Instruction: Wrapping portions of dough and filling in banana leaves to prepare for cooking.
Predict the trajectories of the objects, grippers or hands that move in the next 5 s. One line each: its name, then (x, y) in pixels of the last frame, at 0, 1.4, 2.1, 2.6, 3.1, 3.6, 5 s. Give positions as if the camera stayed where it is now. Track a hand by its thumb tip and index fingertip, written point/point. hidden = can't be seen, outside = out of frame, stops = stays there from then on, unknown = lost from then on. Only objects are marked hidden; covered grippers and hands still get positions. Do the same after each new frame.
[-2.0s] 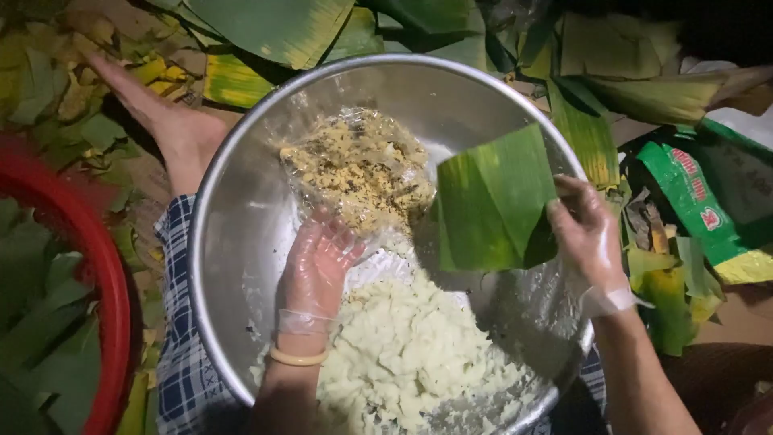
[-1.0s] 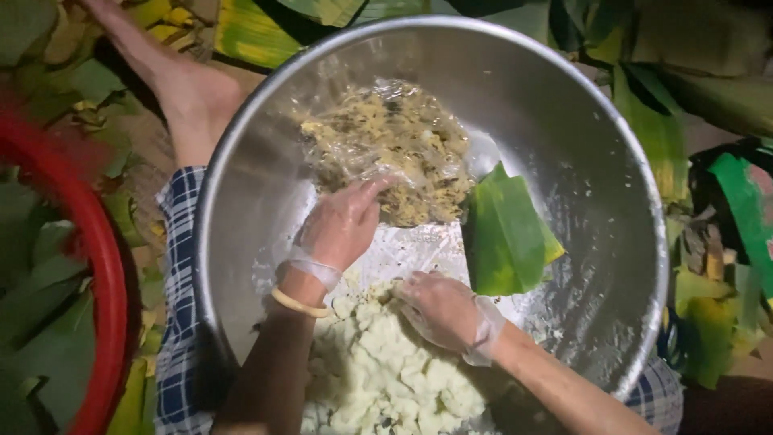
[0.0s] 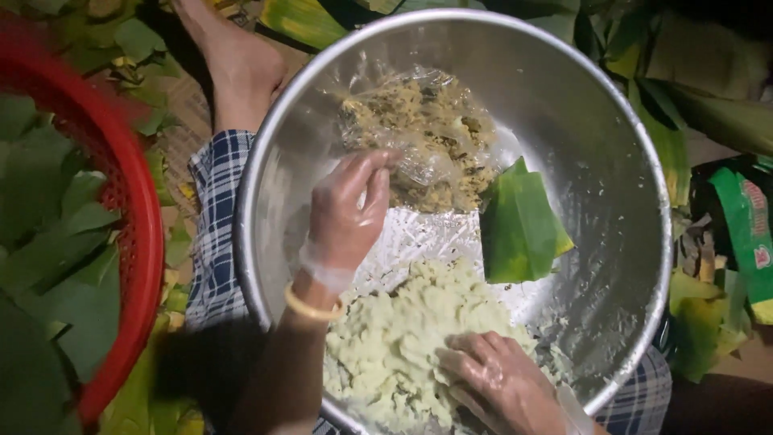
large mound of pale dough: (417, 341) (434, 348) (439, 348) (437, 349) (440, 351) (455, 352) (417, 360)
yellow filling in clear plastic: (417, 141) (433, 138) stops
left hand: (381, 176)/(396, 155) (361, 213)/(379, 201) (362, 212)/(374, 202) (354, 216)/(367, 204) (358, 223)/(369, 209) stops
right hand: (441, 390)/(433, 358) (431, 383)/(424, 350) (345, 400)/(331, 325) (468, 383)/(458, 382) (413, 374)/(407, 350) (358, 362)/(359, 354) (384, 329)/(394, 312)

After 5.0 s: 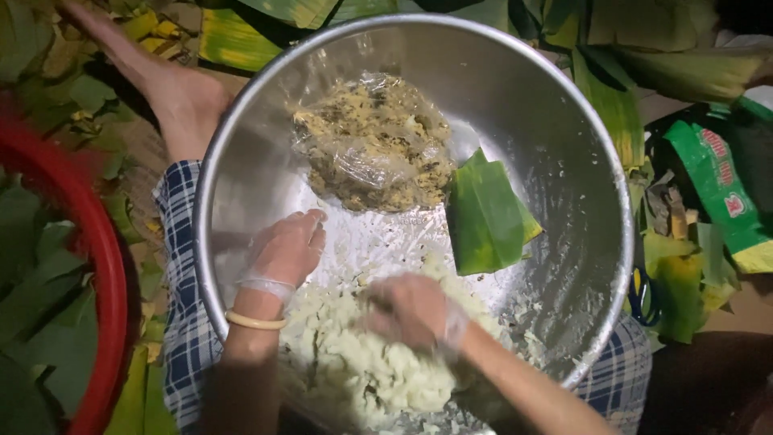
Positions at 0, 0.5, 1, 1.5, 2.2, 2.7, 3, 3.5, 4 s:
large mound of pale dough: (380, 344) (399, 339) (380, 329) (375, 336) (393, 330) (398, 341) (396, 334) (391, 327) (373, 339)
left hand: (319, 230)/(323, 219) (319, 239)/(320, 224) (321, 243)/(321, 223) (320, 240)/(324, 221) (324, 242)/(327, 224) (326, 243)/(328, 225) (324, 245)/(328, 226) (324, 245)/(328, 228) (331, 247)/(324, 223)
right hand: (358, 327)/(368, 309) (438, 389)/(444, 409) (460, 310)/(395, 262) (439, 342)/(408, 317) (374, 354)/(358, 328) (468, 339)/(421, 321) (394, 394)/(381, 355) (398, 357)/(395, 353) (362, 290)/(368, 263)

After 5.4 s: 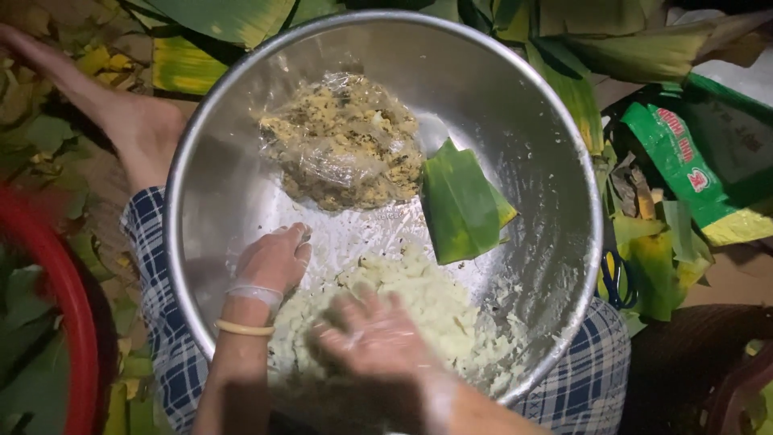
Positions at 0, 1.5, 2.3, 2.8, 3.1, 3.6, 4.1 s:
small portion of pale dough: hidden hidden hidden (493, 332) (436, 340) (437, 235) (423, 237)
large mound of pale dough: (386, 324) (403, 322) (414, 318) (418, 314) (411, 317) (433, 332) (433, 332)
left hand: (302, 249)/(304, 230) (335, 268)/(336, 251) (434, 221)/(446, 198) (416, 215)/(422, 199) (417, 213)/(422, 194) (400, 195)/(435, 185) (418, 209)/(436, 198)
right hand: (317, 333)/(324, 313) (431, 366)/(418, 293) (390, 342)/(383, 321) (487, 332)/(467, 330) (437, 364)/(419, 333) (417, 256)/(399, 233) (416, 254)/(414, 232)

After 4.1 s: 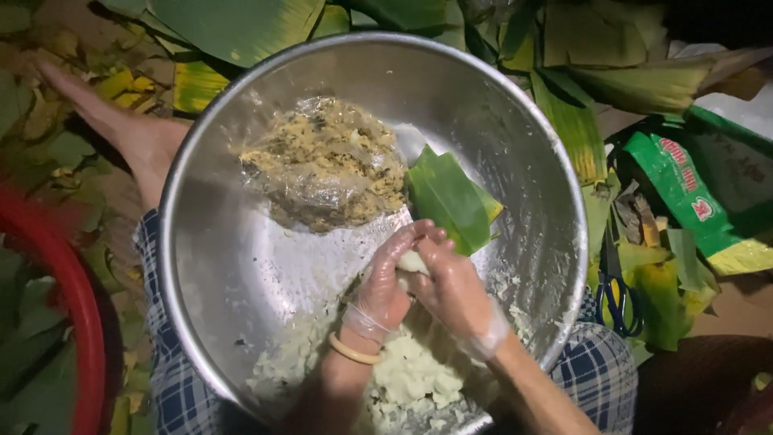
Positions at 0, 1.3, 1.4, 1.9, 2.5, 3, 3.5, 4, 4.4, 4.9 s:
small portion of pale dough: (412, 261) (417, 252) (395, 250) (413, 264) (412, 259) (351, 236) (338, 237) (341, 231) (353, 234) (362, 228)
large mound of pale dough: (399, 362) (399, 362) (399, 362) (399, 362) (399, 362) (392, 335) (398, 356) stops
left hand: (407, 233)/(426, 222) (429, 251)/(432, 225) (404, 245)/(413, 227) (410, 251)/(415, 231) (434, 248)/(426, 218) (336, 220)/(347, 208) (341, 234)/(325, 197) (339, 218)/(339, 198) (340, 211)/(345, 198) (328, 211)/(356, 193)
right hand: (405, 278)/(403, 256) (444, 288)/(454, 233) (469, 297)/(490, 235) (457, 350)/(457, 329) (432, 271)/(429, 260) (413, 385)/(409, 341) (419, 209)/(391, 183) (393, 166)/(393, 168) (390, 171)/(385, 171) (387, 244)/(361, 224)

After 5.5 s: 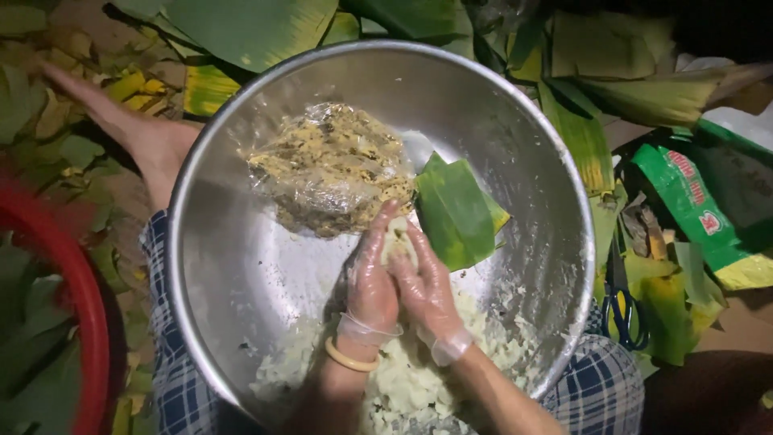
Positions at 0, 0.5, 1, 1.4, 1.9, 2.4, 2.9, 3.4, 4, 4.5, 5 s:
large green banana leaf piece: (455, 213) (455, 213) (455, 213) (455, 213) (455, 213) (455, 213) (455, 213) (474, 220) (465, 235) (474, 235) (406, 248)
small portion of pale dough: (397, 243) (390, 257) (395, 260) (383, 256) (425, 241) (493, 336) (495, 342) (498, 354) (497, 354) (497, 343) (494, 337)
left hand: (370, 226)/(393, 207) (372, 222)/(390, 196) (388, 237)/(388, 224) (391, 246)/(377, 214) (418, 275)/(438, 236) (424, 249)/(428, 227) (457, 288)/(460, 271) (451, 227)/(444, 232) (425, 250)/(436, 238) (469, 252)/(449, 223) (389, 240)/(394, 228)
right hand: (379, 260)/(385, 221) (394, 262)/(379, 230) (394, 273)/(393, 266) (396, 286)/(392, 273) (405, 257)/(436, 211) (497, 343)/(489, 294) (498, 344)/(491, 287) (493, 328)/(481, 315) (497, 333)/(480, 325) (492, 332)/(471, 324) (489, 321)/(479, 298)

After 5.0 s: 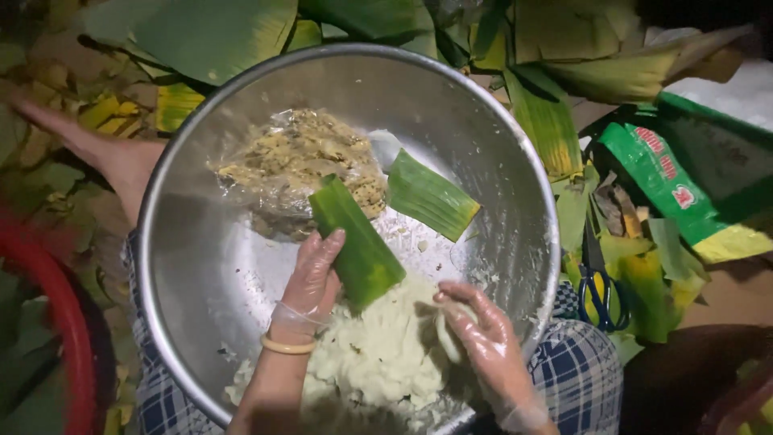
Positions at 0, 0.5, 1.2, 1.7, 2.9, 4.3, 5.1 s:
large green banana leaf piece: (358, 244) (333, 252) (342, 233) (338, 250) (367, 249) (353, 258) (382, 328)
small portion of pale dough: (453, 329) (337, 239) (330, 254) (329, 266) (370, 250) hidden hidden
left hand: (341, 237)/(350, 225) (286, 220)/(337, 203) (303, 236)/(317, 218) (303, 228)/(334, 233) (358, 236)/(345, 214) (354, 226)/(345, 226) (386, 294)/(413, 257)
right hand: (446, 312)/(439, 290) (328, 250)/(341, 188) (347, 318)/(318, 253) (367, 328)/(350, 279) (362, 291)/(401, 229) (331, 296)/(349, 252) (406, 316)/(394, 287)

